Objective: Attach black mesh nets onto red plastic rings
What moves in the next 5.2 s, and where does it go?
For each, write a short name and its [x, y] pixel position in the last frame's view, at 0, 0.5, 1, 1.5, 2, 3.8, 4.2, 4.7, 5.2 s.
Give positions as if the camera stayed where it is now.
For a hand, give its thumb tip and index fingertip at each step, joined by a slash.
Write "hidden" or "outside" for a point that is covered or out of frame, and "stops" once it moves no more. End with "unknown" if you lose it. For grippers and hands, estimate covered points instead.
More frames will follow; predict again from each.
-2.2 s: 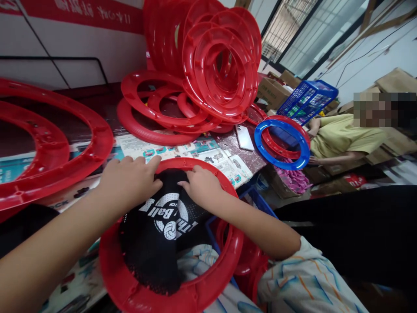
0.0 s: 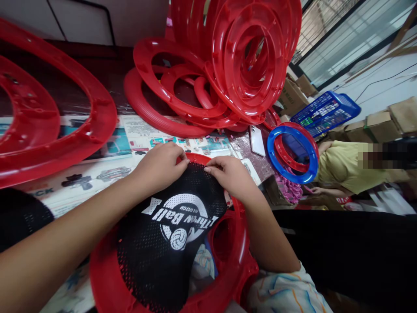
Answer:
red plastic ring with pegs: [169, 243] [168, 243] [168, 243] [168, 242] [167, 242] [160, 241] [161, 240] [159, 241] [159, 242]
left hand: [187, 159]/[183, 163] [187, 159]/[183, 162] [189, 166]/[199, 160] [191, 165]/[197, 160] [190, 166]/[196, 160] [185, 161]/[186, 162] stops
right hand: [206, 166]/[204, 170] [208, 163]/[206, 169] [206, 161]/[205, 168] [207, 172]/[210, 180] [215, 166]/[217, 176] [195, 175]/[196, 179] [202, 165]/[204, 168] [196, 170]/[201, 179] [201, 161]/[199, 167]

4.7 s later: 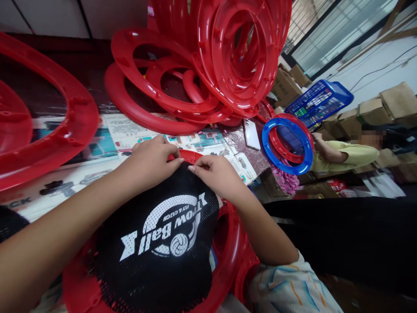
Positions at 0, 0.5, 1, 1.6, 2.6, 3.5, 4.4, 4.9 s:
black mesh net with white logo: [158, 235] [158, 236] [159, 235] [158, 236] [159, 236] [161, 235] [150, 243] [152, 242]
red plastic ring with pegs: [154, 242] [154, 243] [153, 242] [153, 243] [156, 243] [156, 241] [146, 247] [147, 246]
left hand: [180, 156]/[177, 159] [183, 154]/[178, 159] [181, 153]/[177, 158] [179, 152]/[173, 158] [181, 162]/[181, 159] [182, 168]/[197, 161] [172, 162]/[176, 159] [181, 161]/[181, 164]
right hand: [189, 167]/[195, 176] [194, 157]/[193, 164] [193, 157]/[195, 163] [193, 157]/[195, 163] [195, 169]/[200, 173] [202, 159]/[202, 164] [188, 180]/[188, 182] [190, 172]/[192, 180]

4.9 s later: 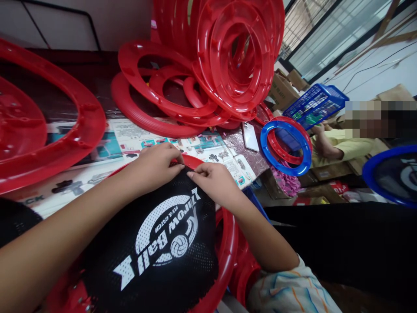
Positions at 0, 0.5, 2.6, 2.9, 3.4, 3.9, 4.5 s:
black mesh net with white logo: [153, 240] [153, 240] [148, 242] [144, 245] [145, 242] stops
red plastic ring with pegs: [149, 243] [149, 243] [142, 245] [139, 248] [140, 245] stops
right hand: [190, 173]/[192, 180] [195, 161]/[195, 168] [191, 179]/[194, 183] [187, 173]/[193, 177] [192, 164]/[193, 171] [191, 163]/[193, 170] [193, 164]/[196, 171]

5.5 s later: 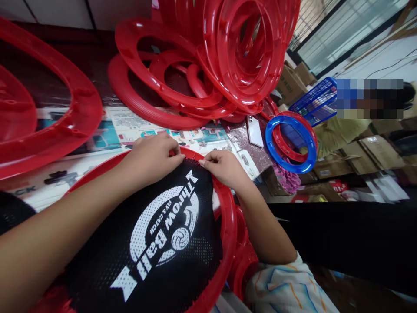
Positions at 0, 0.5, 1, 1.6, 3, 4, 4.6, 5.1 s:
black mesh net with white logo: [149, 237] [143, 236] [157, 239] [160, 234] [160, 235] [160, 234] [150, 237] [149, 241]
red plastic ring with pegs: [143, 240] [137, 240] [152, 243] [154, 238] [153, 238] [154, 237] [143, 240] [142, 245]
left hand: [182, 153]/[175, 158] [166, 157]/[166, 154] unknown
right hand: [200, 161]/[203, 168] [200, 185]/[204, 194] [196, 174]/[196, 176] [194, 154]/[194, 162] [199, 156]/[201, 164] [201, 158]/[201, 164] [197, 177]/[203, 183] [201, 163]/[202, 169]

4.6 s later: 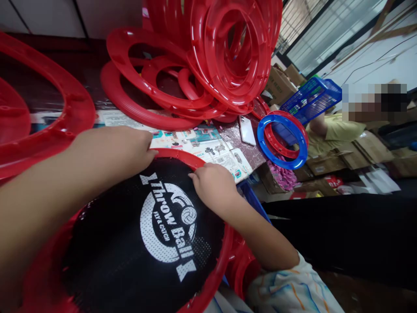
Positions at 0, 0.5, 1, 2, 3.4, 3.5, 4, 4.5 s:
left hand: [154, 148]/[144, 152] [177, 163]/[175, 164] [178, 154]/[172, 158] stops
right hand: [191, 174]/[197, 181] [194, 160]/[195, 166] [185, 160]/[188, 166] [193, 158]/[191, 155] [204, 166]/[206, 172] [205, 167]/[206, 173] [206, 170]/[205, 175] [210, 177]/[210, 181]

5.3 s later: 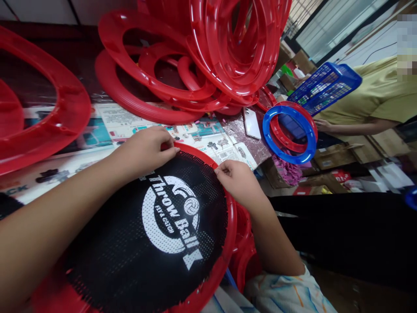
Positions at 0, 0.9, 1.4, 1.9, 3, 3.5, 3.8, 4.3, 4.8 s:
black mesh net with white logo: [149, 230] [180, 217] [191, 184] [65, 208] hidden hidden hidden hidden hidden
red plastic ring with pegs: [143, 233] [177, 223] [193, 190] [58, 225] hidden hidden hidden hidden hidden
left hand: [177, 148]/[170, 152] [179, 136]/[174, 131] unknown
right hand: [218, 171]/[216, 177] [226, 163]/[223, 165] [236, 151]/[231, 155] [203, 119]/[191, 128] unknown

